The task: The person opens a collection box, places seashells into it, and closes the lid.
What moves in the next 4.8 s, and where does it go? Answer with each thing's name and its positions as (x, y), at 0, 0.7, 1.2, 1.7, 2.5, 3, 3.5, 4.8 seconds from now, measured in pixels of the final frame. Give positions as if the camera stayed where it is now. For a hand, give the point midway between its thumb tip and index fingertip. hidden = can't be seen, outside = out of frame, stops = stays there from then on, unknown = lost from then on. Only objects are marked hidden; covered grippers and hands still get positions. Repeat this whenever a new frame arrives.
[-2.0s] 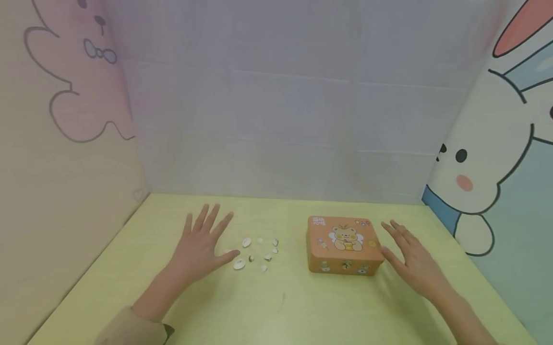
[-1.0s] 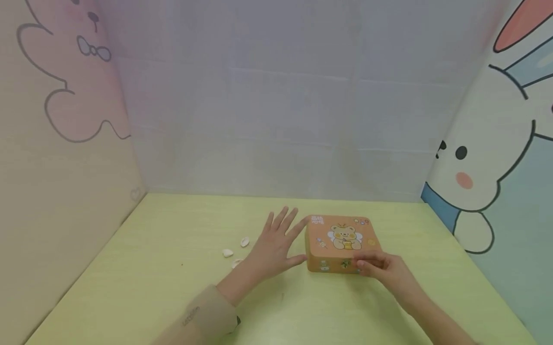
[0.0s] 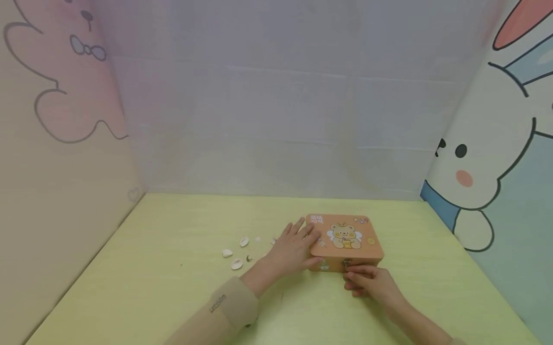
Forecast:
left hand: (321, 246) (321, 247) (321, 243) (323, 231) (320, 219) (317, 211) (316, 202) (313, 228)
right hand: (347, 273) (347, 272) (349, 266) (351, 253) (359, 238) (377, 223) (385, 212) (372, 210)

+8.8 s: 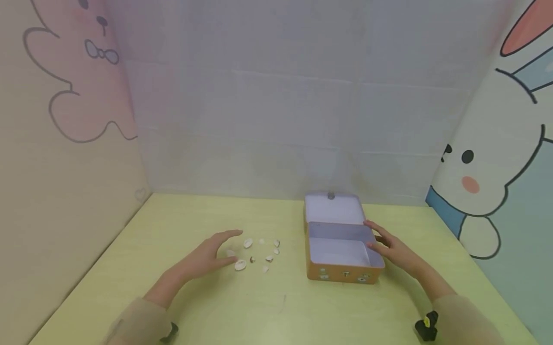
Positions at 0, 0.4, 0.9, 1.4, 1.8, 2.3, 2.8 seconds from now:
white oval seashell: (240, 265) (240, 265) (241, 265) (242, 265) (244, 261) (249, 253) (259, 243)
left hand: (237, 246) (237, 261) (239, 266) (240, 265) (242, 262) (247, 255) (258, 245)

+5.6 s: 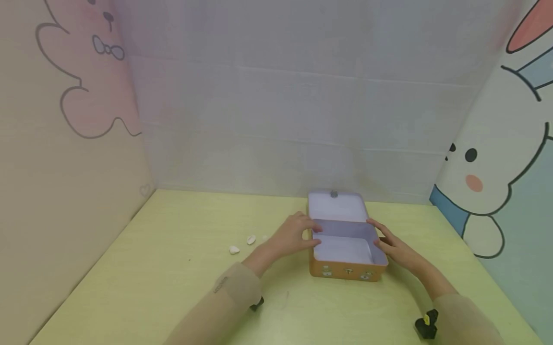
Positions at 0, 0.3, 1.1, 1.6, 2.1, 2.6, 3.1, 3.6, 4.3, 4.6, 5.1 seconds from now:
white ridged seashell: (234, 249) (234, 249) (234, 249) (234, 249) (234, 249) (234, 249) (233, 248) (234, 249) (245, 242) (254, 238) (270, 229)
left hand: (319, 237) (309, 236) (274, 243) (251, 243) (235, 244) (230, 247) (232, 251) (232, 252) (244, 245) (252, 241) (270, 232)

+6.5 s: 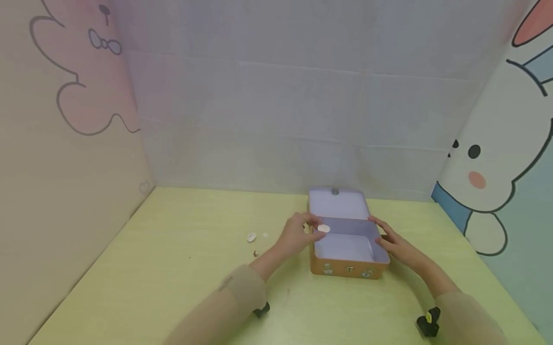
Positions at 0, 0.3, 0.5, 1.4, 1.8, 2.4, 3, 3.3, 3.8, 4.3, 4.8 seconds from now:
white ridged seashell: (324, 228) (329, 233) (335, 253) stops
left hand: (323, 230) (327, 234) (327, 233) (311, 224) (296, 222) (270, 220) (254, 218) (250, 221) (251, 235) stops

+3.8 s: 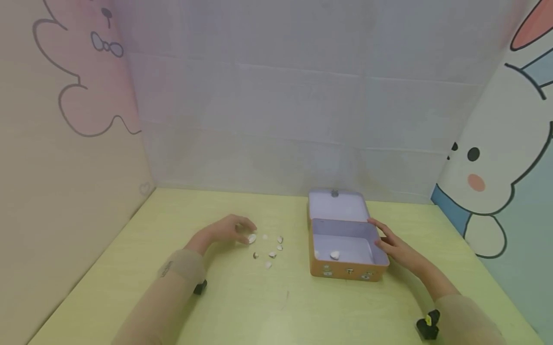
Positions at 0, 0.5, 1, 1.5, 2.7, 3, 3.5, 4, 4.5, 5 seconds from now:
white oval seashell: (251, 239) (252, 238) (253, 237) (254, 230) (288, 222) (296, 221) (311, 227) (321, 233) (322, 236) (330, 241)
left hand: (251, 236) (250, 241) (252, 240) (254, 232) (289, 224) (296, 222) (311, 228) (321, 235) stops

